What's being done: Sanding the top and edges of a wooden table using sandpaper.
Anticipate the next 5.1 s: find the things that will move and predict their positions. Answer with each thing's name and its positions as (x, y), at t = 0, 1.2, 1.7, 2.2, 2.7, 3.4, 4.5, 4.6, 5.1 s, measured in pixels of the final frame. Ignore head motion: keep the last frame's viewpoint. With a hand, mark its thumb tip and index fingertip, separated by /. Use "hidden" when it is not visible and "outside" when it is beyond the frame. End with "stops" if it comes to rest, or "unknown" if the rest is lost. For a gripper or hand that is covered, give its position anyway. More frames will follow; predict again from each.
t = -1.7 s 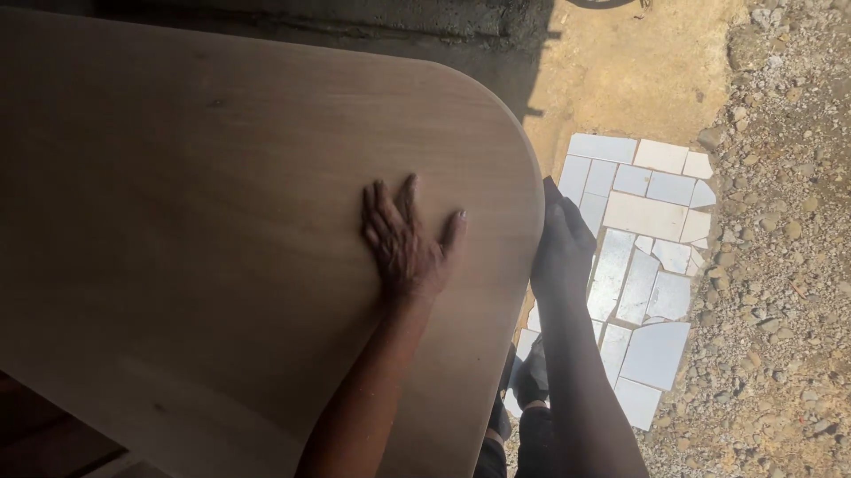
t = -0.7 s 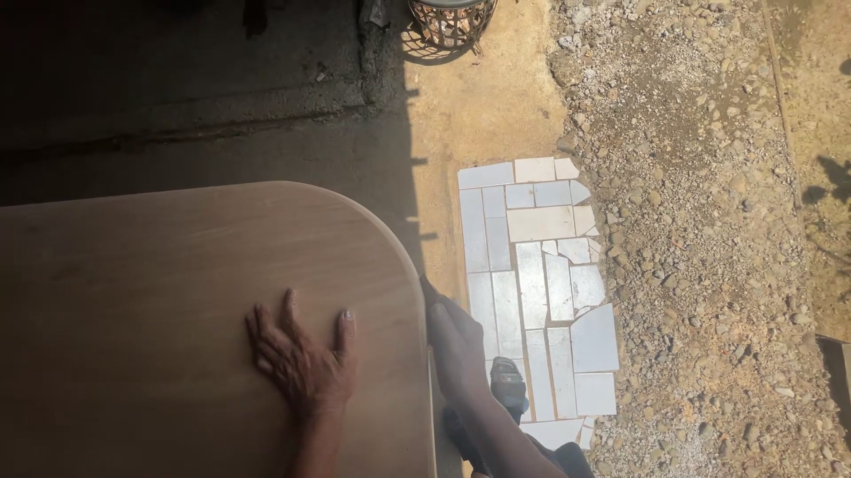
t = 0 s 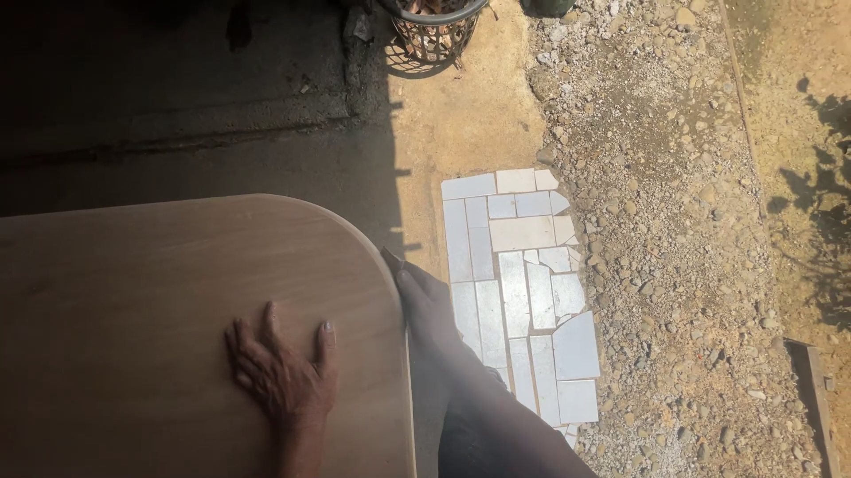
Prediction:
folded dark brown sandpaper: (391, 263) (357, 231) (368, 228) (331, 202) (295, 185) (291, 196) (286, 187) (259, 195) (262, 177)
left hand: (331, 329)/(268, 306) (321, 327)/(260, 306) (198, 252)/(140, 276) (194, 248)/(138, 264) (191, 246)/(137, 266) (197, 255)/(141, 272) (199, 251)/(145, 273) (201, 253)/(147, 276) (199, 248)/(142, 268)
right hand: (404, 277)/(388, 267) (368, 232)/(355, 245) (369, 215)/(354, 226) (340, 194)/(326, 209) (311, 180)/(301, 197) (306, 191)/(296, 203) (287, 179)/(280, 197) (275, 185)/(270, 204) (271, 172)/(277, 185)

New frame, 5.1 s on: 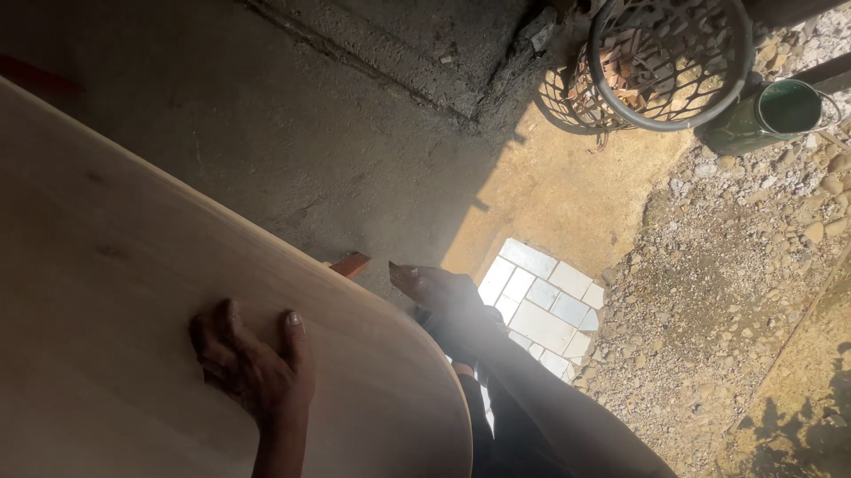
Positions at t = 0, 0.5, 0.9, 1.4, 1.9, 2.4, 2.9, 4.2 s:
folded dark brown sandpaper: (402, 276) (366, 288) (372, 293) (420, 320) (383, 298) (355, 281) (362, 288) (331, 263)
left hand: (299, 316)/(230, 304) (253, 299)/(174, 307) (215, 282)/(149, 300) (217, 286)/(153, 298) (219, 284)/(154, 301) (220, 283)/(154, 299) (219, 282)/(157, 302) (219, 280)/(155, 296)
right hand: (417, 291)/(407, 284) (393, 298)/(382, 308) (393, 292)/(375, 294) (428, 323)/(407, 313) (398, 298)/(379, 298) (379, 288)/(361, 288) (374, 286)/(357, 284) (326, 252)/(317, 261)

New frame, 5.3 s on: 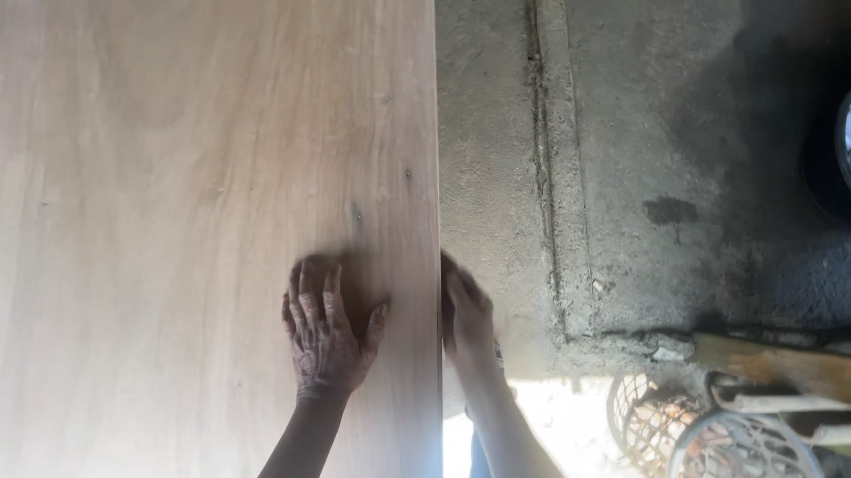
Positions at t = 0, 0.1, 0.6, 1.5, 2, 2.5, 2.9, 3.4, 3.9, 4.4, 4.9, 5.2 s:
folded dark brown sandpaper: (447, 276) (451, 319) (442, 240) (437, 179) (438, 185) (442, 243) (438, 241) (437, 202) (435, 187) (439, 256) (434, 199) (433, 174)
left hand: (381, 307)/(331, 264) (380, 299)/(318, 259) (352, 213)/(292, 192) stops
right hand: (454, 279)/(437, 261) (458, 304)/(440, 286) (446, 230)/(431, 219) (442, 183)/(431, 175) (445, 189)/(433, 176) (444, 225)/(434, 210) (442, 233)/(431, 218) (440, 205)/(431, 192) (442, 193)/(432, 184) (447, 249)/(429, 242) (437, 205)/(427, 198) (438, 179)/(428, 174)

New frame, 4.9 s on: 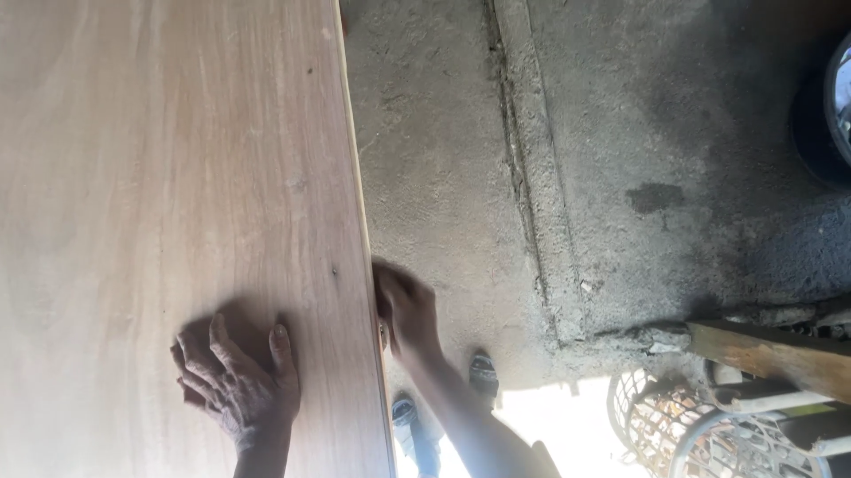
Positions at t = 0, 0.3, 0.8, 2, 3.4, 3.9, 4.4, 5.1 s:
folded dark brown sandpaper: (380, 280) (376, 252) (377, 260) (373, 232) (379, 181) (367, 148) (362, 85) (364, 110)
left hand: (281, 328)/(213, 315) (281, 331)/(213, 317) (282, 329)/(215, 316) (284, 329)/(216, 317) (280, 139)/(211, 119) (267, 124)/(191, 110) (269, 132)/(198, 116) (272, 135)/(202, 118)
right hand: (384, 289)/(374, 278) (381, 260)/(371, 251) (385, 278)/(377, 257) (385, 250)/(372, 239) (380, 164)/(371, 154) (360, 104)/(351, 107) (358, 65)/(348, 70) (363, 86)/(353, 85)

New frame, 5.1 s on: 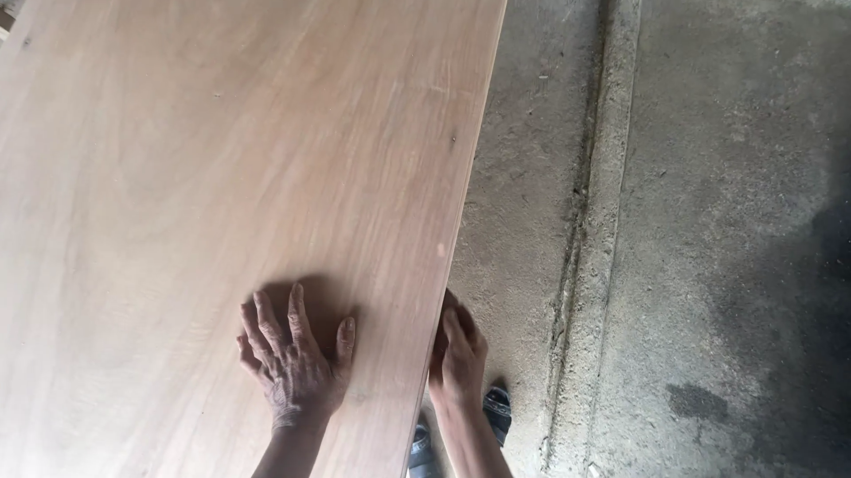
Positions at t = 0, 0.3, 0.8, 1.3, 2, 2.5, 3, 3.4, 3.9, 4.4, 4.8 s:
folded dark brown sandpaper: (445, 315) (452, 296) (442, 325) (444, 312) (450, 267) (446, 297) (452, 258) (456, 251) (468, 184) (473, 154) (482, 131)
left hand: (349, 323)/(291, 286) (350, 326)/(290, 287) (348, 322)/(292, 284) (349, 323)/(292, 283) (348, 324)/(292, 285) (345, 324)/(291, 285) (336, 328)/(283, 291) (328, 334)/(277, 299) (352, 299)/(309, 260) (426, 127)/(377, 88) (431, 87)/(379, 58)
right hand: (454, 298)/(444, 280) (458, 291)/(450, 272) (450, 315)/(444, 294) (446, 312)/(439, 298) (454, 283)/(437, 278) (453, 292)/(443, 281) (454, 258)/(445, 248) (461, 247)/(451, 235) (471, 182)/(453, 190) (478, 161)/(471, 158) (489, 126)/(477, 128)

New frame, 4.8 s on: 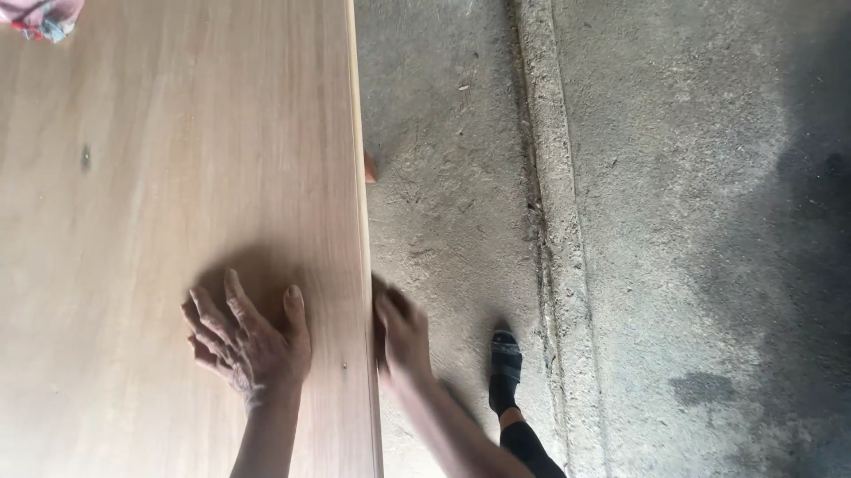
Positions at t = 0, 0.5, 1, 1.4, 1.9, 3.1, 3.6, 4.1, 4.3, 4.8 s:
folded dark brown sandpaper: (378, 299) (375, 253) (375, 278) (376, 284) (385, 334) (371, 283) (363, 208) (362, 189) (369, 272) (372, 204)
right hand: (381, 300)/(372, 287) (377, 268)/(369, 254) (380, 291)/(373, 273) (381, 289)/(372, 271) (384, 318)/(378, 299) (367, 273)/(360, 272) (360, 201)/(347, 196) (359, 180)/(345, 197) (364, 262)/(352, 247) (371, 201)/(362, 191)

